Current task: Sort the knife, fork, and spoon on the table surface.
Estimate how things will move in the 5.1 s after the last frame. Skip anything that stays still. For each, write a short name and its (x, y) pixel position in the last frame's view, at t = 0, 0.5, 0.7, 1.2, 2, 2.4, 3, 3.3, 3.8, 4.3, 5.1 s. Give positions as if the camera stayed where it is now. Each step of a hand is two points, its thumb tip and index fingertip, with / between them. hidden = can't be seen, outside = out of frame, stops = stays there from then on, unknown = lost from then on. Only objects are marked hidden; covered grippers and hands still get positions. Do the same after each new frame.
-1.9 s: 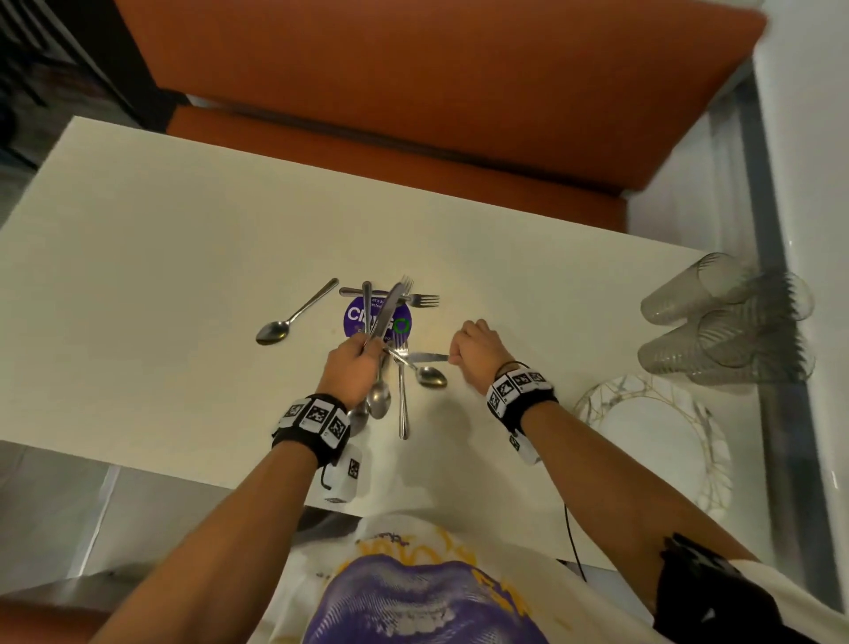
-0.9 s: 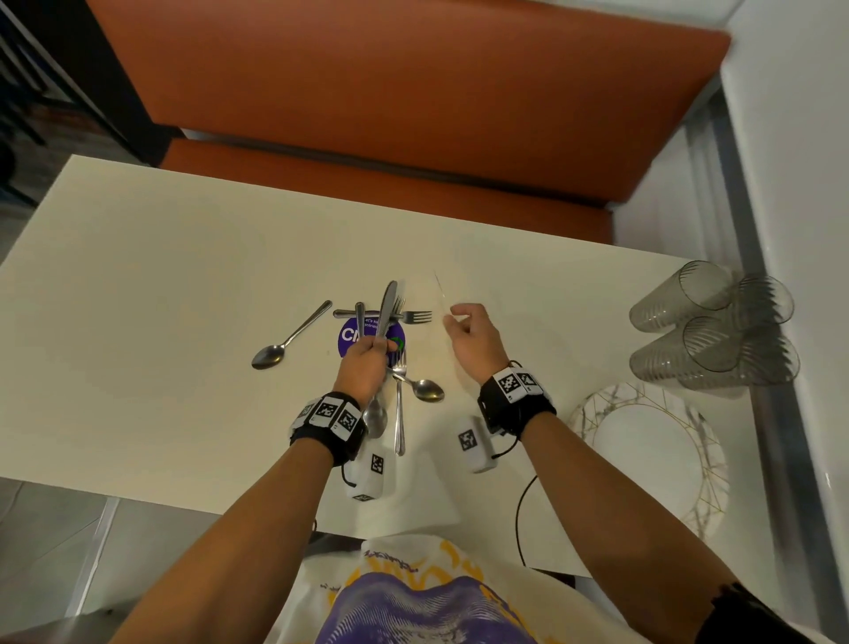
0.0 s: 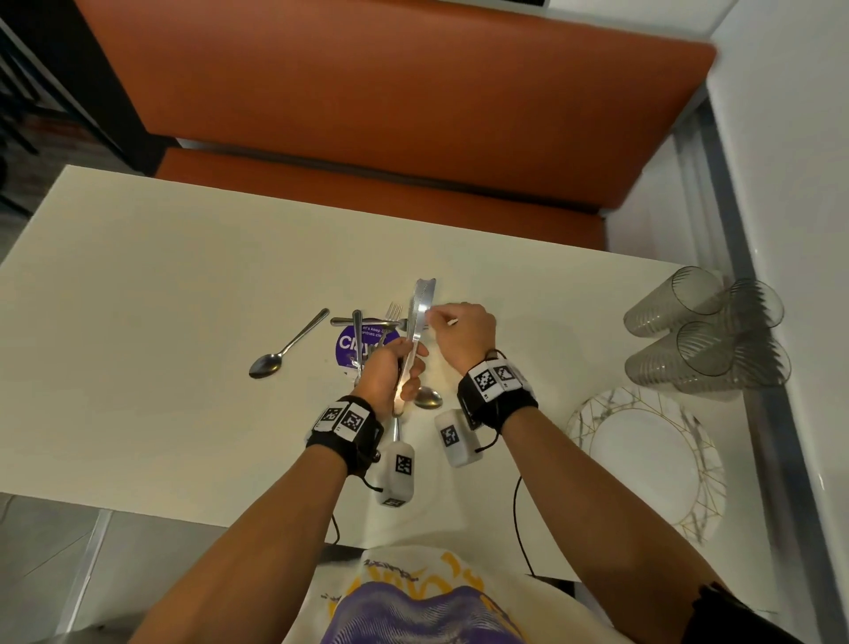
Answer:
silver table knives: (411, 339) (417, 340) (415, 339) (362, 285) (369, 291) (378, 300) (350, 271) (366, 292) (382, 312) (373, 316) (374, 317)
silver fork: (377, 321) (377, 321) (377, 321) (377, 321) (377, 321) (391, 345) (387, 352) stops
silver fork: (390, 320) (390, 320) (390, 320) (390, 320) (390, 320) (369, 350) (364, 371) stops
silver fork: (358, 347) (358, 347) (358, 347) (358, 347) (358, 347) (358, 347) (341, 342) (345, 368) stops
left hand: (409, 349)/(423, 356) (410, 353)/(429, 361) (406, 354)/(420, 364) (332, 304)/(342, 296) (336, 292)/(348, 286) (345, 298)/(359, 292) (319, 280)/(332, 272) (340, 299)/(355, 293) (358, 307)/(367, 304) (331, 315)/(338, 306) (301, 338)/(294, 321)
right hand: (432, 311)/(427, 319) (442, 287)/(436, 283) (445, 291)/(428, 294) (405, 259)/(393, 259) (404, 296)/(407, 297) (411, 332)/(414, 317) (343, 335)/(343, 334) (387, 305)/(385, 299) (408, 322)/(407, 317) (413, 329)/(410, 321) (435, 376)/(445, 373)

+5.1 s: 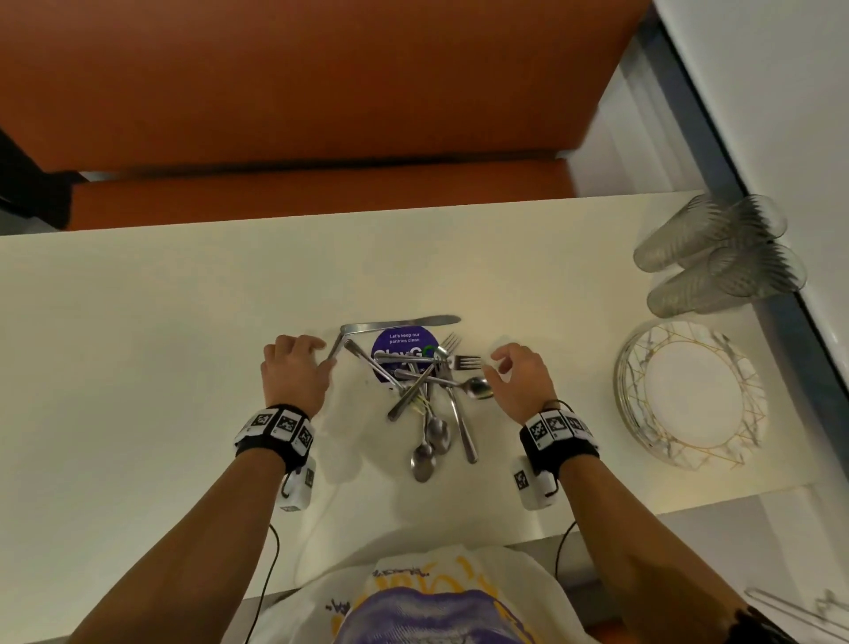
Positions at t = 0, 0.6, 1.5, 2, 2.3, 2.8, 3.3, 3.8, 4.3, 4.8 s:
silver table knives: (401, 323) (382, 335) (386, 329) (397, 327) (407, 321) stops
silver spoon: (333, 351) (320, 367) (317, 371) (315, 373) (326, 405) (330, 407) (330, 407) (330, 407) (308, 430) (375, 424)
silver spoon: (455, 384) hidden hidden hidden (447, 381) (462, 382) (430, 315) (273, 390) (279, 386) (383, 385)
left hand: (331, 366)/(318, 350) (324, 376)/(316, 363) (355, 343)/(352, 321) (312, 388)/(308, 384) (321, 403)/(321, 405) (368, 398)/(376, 388) (444, 344)/(457, 347) (266, 424)/(292, 425) (256, 423)/(279, 424) (367, 411)/(382, 423)
right hand: (485, 367)/(492, 361) (414, 348)/(408, 321) (415, 331)/(411, 321) (432, 325)/(428, 317) (482, 377)/(487, 367) (501, 382)/(507, 381) (451, 302)/(455, 295) (338, 417)/(341, 408) (328, 455)/(348, 448) (403, 388)/(406, 378)

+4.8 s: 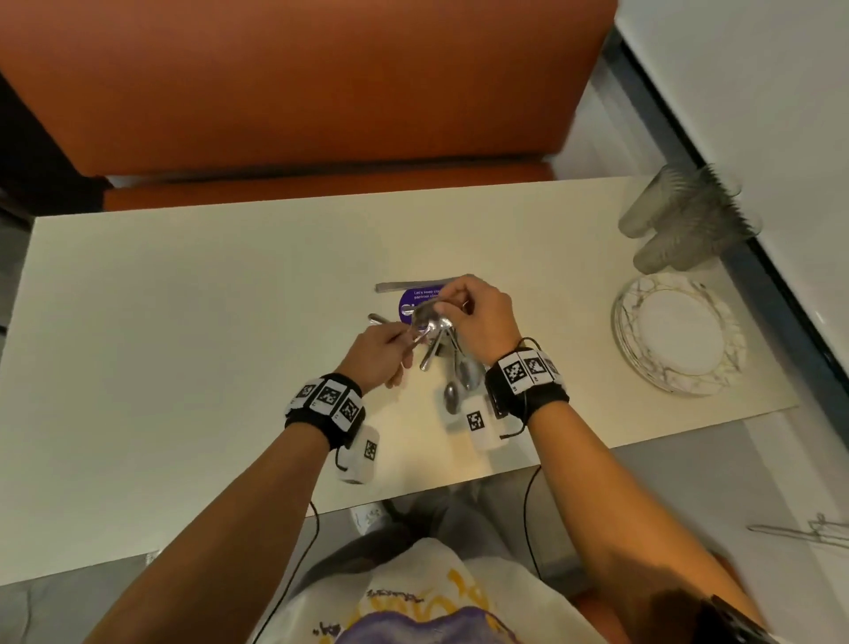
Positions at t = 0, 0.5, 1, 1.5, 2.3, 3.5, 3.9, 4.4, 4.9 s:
silver spoon: (417, 323) (431, 324) (425, 325) (418, 329) (461, 284) (416, 311) (463, 309) (460, 323) (419, 322)
silver spoon: (463, 363) (463, 363) (463, 363) (463, 347) (479, 285) hidden hidden hidden hidden
silver spoon: (451, 378) (451, 378) (451, 378) (451, 378) (451, 378) (483, 345) (471, 322) hidden hidden
left hand: (409, 332)/(422, 344) (418, 336)/(439, 348) (419, 342)/(436, 355) (411, 343)/(429, 347) (450, 305)/(465, 316) (404, 326)/(416, 333) (452, 315)/(464, 326) (432, 339)/(453, 349) (407, 333)/(421, 345)
right hand: (441, 307)/(443, 299) (439, 307)/(443, 303) (463, 315)/(465, 315) (464, 359)/(473, 361) (486, 270)/(484, 281) (473, 369)/(484, 374) (481, 336)/(474, 335) (459, 319)/(479, 285) (468, 295)/(458, 296)

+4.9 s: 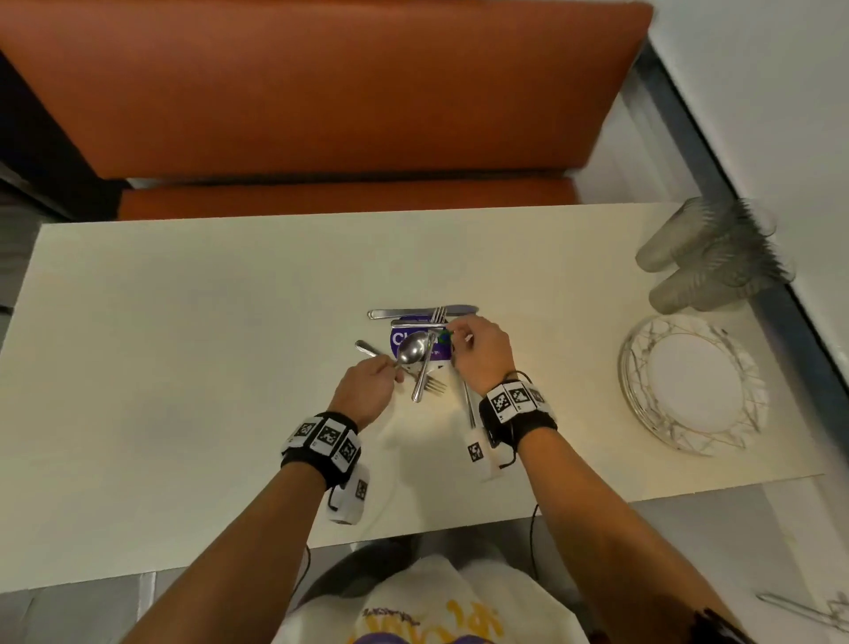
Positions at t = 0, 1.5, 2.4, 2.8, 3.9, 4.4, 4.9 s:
silver spoon: (405, 357) (448, 326) (449, 324) (437, 334) stops
silver fork: (424, 324) (424, 324) (424, 324) (489, 353) (467, 362) (432, 353) (471, 355)
silver fork: (468, 398) (468, 398) (468, 398) (468, 398) (468, 398) (460, 409) (461, 363)
left hand: (390, 370)/(403, 385) (434, 338)/(438, 334) (423, 336)/(423, 319) (467, 374)/(454, 358) (444, 361)/(451, 379) (421, 363)/(433, 367) (452, 362)/(468, 376)
right hand: (459, 332)/(448, 332) (461, 326)/(464, 318) (494, 320)/(487, 318) (509, 370)/(517, 366) (475, 348)/(480, 347) (498, 390)/(501, 388) (480, 346)/(485, 340)

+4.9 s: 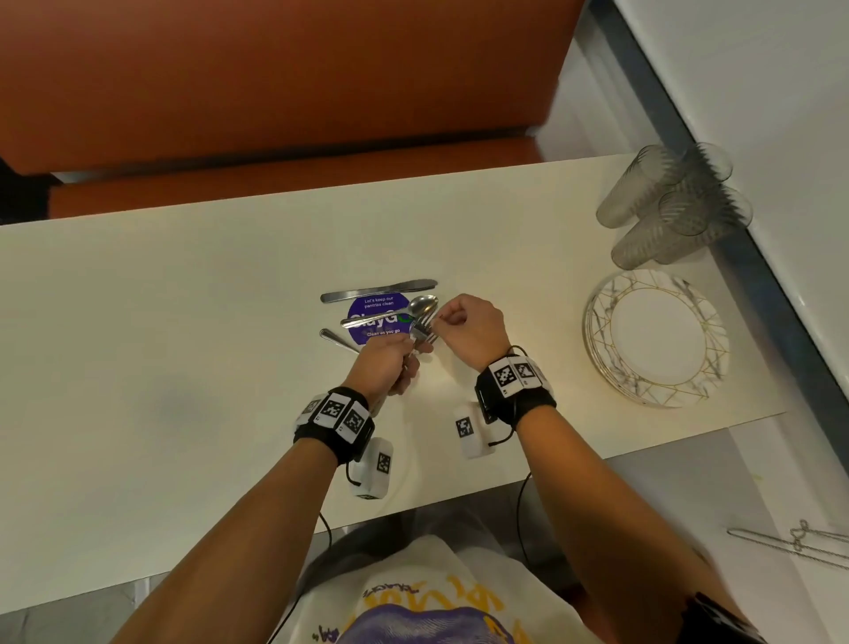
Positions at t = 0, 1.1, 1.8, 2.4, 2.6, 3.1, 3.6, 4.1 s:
silver fork: (413, 335) (356, 313) (389, 330) (344, 337) (358, 324) (398, 331) (398, 333) (385, 335)
silver fork: hidden (404, 352) (393, 332) hidden hidden hidden hidden hidden
silver fork: (342, 341) (342, 341) (342, 341) (354, 370) (370, 398) (373, 346) hidden hidden
left hand: (407, 341)/(426, 354) (347, 327)/(363, 342) (380, 333)/(401, 352) (331, 351)/(343, 364) (348, 336)/(360, 349) (390, 336)/(403, 355) (392, 337)/(393, 357) (359, 350)/(356, 336)
right hand: (435, 322)/(440, 315) (446, 325)/(449, 322) (404, 303)/(408, 294) (403, 381)/(418, 369) (424, 380)/(424, 378) (425, 305)/(430, 299) (414, 302)/(411, 291) (436, 317)/(430, 316)

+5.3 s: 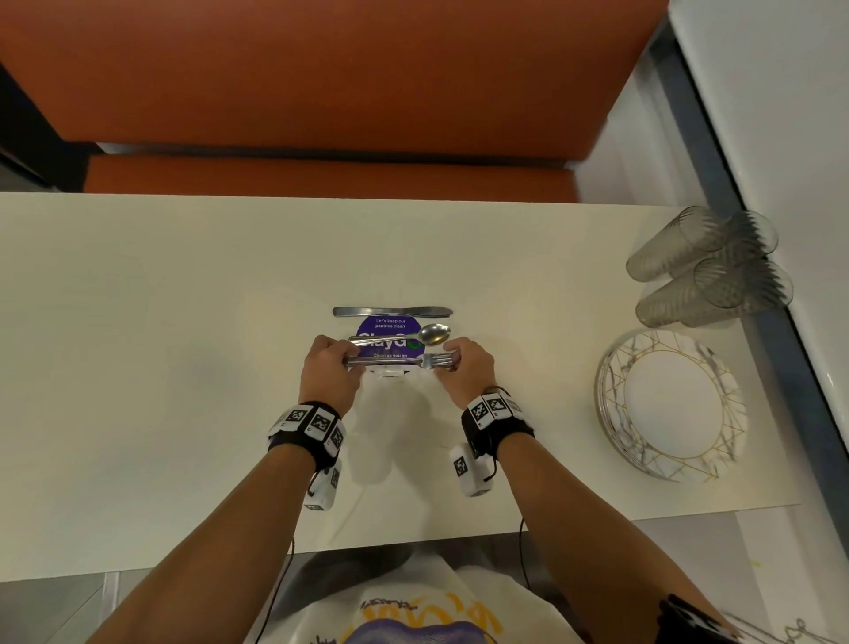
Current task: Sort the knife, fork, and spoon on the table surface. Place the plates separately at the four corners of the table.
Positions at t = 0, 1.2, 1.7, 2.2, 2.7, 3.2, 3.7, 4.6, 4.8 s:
white plate with gold-patterned rim: (673, 405) (672, 403) (654, 401) (525, 328) (425, 307) (530, 260) (517, 269) (552, 242) (552, 242)
white plate with gold-patterned rim: hidden hidden hidden hidden (384, 319) (341, 302) (344, 291) (421, 312) (450, 307)
stack of gold-patterned white plates: (669, 408) (667, 406) (647, 404) (515, 332) (387, 319) (341, 306) (344, 296) (417, 318) (385, 335)
left hand: (361, 370)/(355, 355) (655, 393)/(611, 343) (613, 371)/(586, 343) (444, 304)/(460, 297) (333, 304)/(336, 311) (264, 303)/(275, 305) (273, 309)/(280, 303) (338, 294)/(344, 319) (314, 320)/(316, 339)
right hand: (437, 369)/(445, 353) (717, 409)/(746, 387) (701, 383)/(713, 383) (581, 313)/(589, 316) (492, 270)/(502, 268) (575, 277)/(574, 277) (555, 292)/(579, 283) (469, 277)/(486, 243) (503, 268)/(518, 241)

